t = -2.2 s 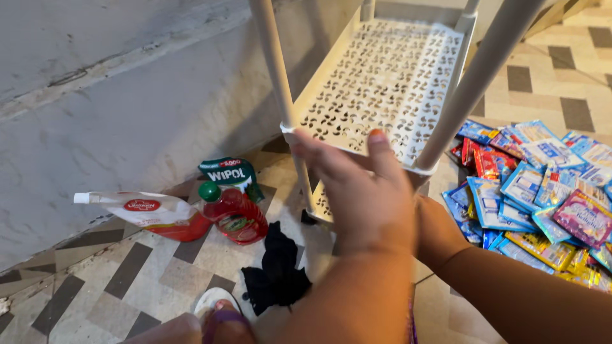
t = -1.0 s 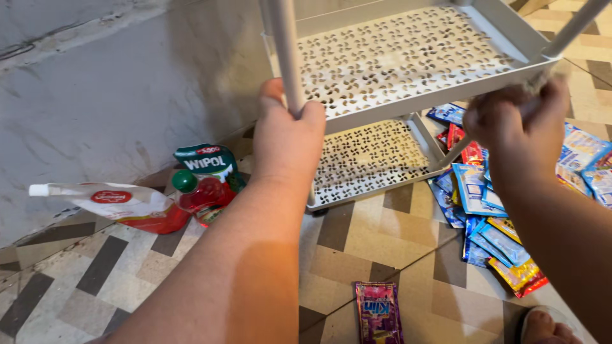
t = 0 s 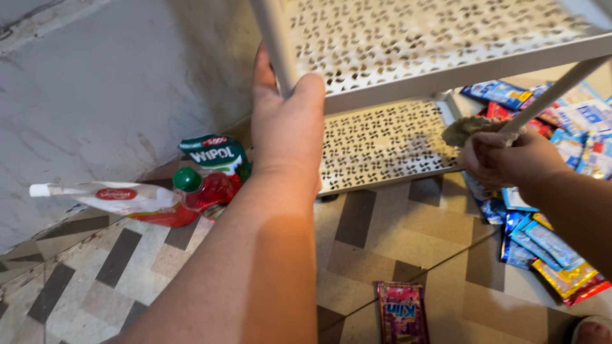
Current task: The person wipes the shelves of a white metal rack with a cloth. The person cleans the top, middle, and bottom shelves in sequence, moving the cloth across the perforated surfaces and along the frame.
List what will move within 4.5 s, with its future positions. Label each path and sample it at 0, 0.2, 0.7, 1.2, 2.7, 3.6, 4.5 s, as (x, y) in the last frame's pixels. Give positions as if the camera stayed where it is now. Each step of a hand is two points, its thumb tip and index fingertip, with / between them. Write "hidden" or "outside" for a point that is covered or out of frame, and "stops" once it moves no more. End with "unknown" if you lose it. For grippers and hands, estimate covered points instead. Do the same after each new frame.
white tiered rack with perforated shelves: (421, 48) (413, 59) (421, 45) (406, 58) (385, 62) stops
grey-green cleaning cloth: (471, 137) (472, 145) (522, 83) (474, 168) hidden hidden hidden
right hand: (479, 145)/(479, 153) (477, 146)/(477, 157) (524, 97)/(530, 78) (452, 171)/(464, 162) (359, 197)/(356, 174) (342, 203)/(334, 184) (352, 213)/(343, 183)

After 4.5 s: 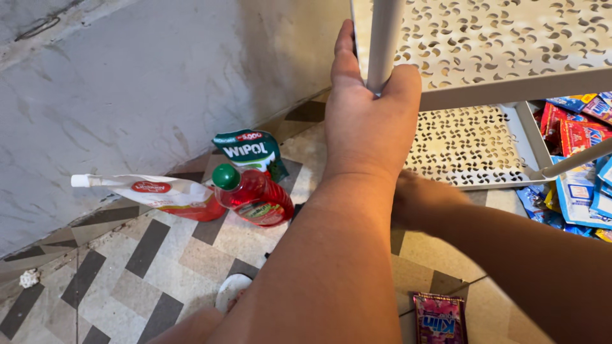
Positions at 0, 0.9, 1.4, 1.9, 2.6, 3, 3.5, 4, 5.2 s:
white tiered rack with perforated shelves: (483, 53) (481, 45) (480, 48) (483, 40) (475, 43) (484, 41) (534, 23) (553, 10) outside
grey-green cleaning cloth: hidden (436, 179) (464, 176) (495, 172) (500, 169) (404, 193) (563, 182) outside outside
left hand: (402, 69)/(345, 20) (400, 61)/(343, 26) (407, 63)/(342, 31) (410, 60)/(347, 25) (404, 59)/(343, 25) (408, 65)/(345, 30) (410, 64)/(347, 33) (417, 62)/(384, 34) (414, 56)/(385, 43)
right hand: (397, 213)/(386, 181) (447, 205)/(444, 167) (410, 209)/(414, 185) (478, 195)/(503, 154) (486, 198)/(508, 161) (413, 207)/(413, 179) (586, 179)/(585, 183) outside outside

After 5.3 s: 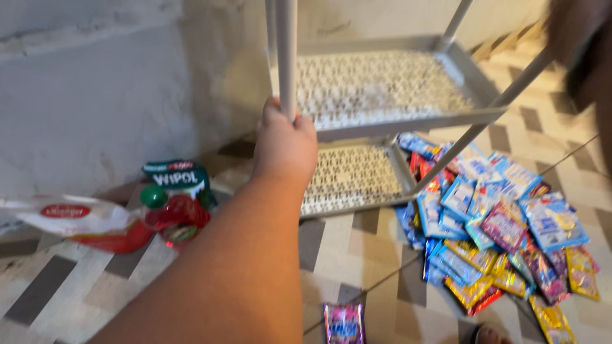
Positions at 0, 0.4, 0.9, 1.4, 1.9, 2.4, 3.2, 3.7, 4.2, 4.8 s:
white tiered rack with perforated shelves: (378, 88) (398, 82) (463, 44) (400, 34) (429, 2) (394, 15) (390, 30) (407, 44) (401, 36) (394, 43)
grey-green cleaning cloth: (583, 69) outside outside hidden hidden hidden hidden hidden outside outside
left hand: (302, 116)/(286, 105) (309, 45)/(257, 17) unknown
right hand: (513, 144)/(523, 143) outside unknown

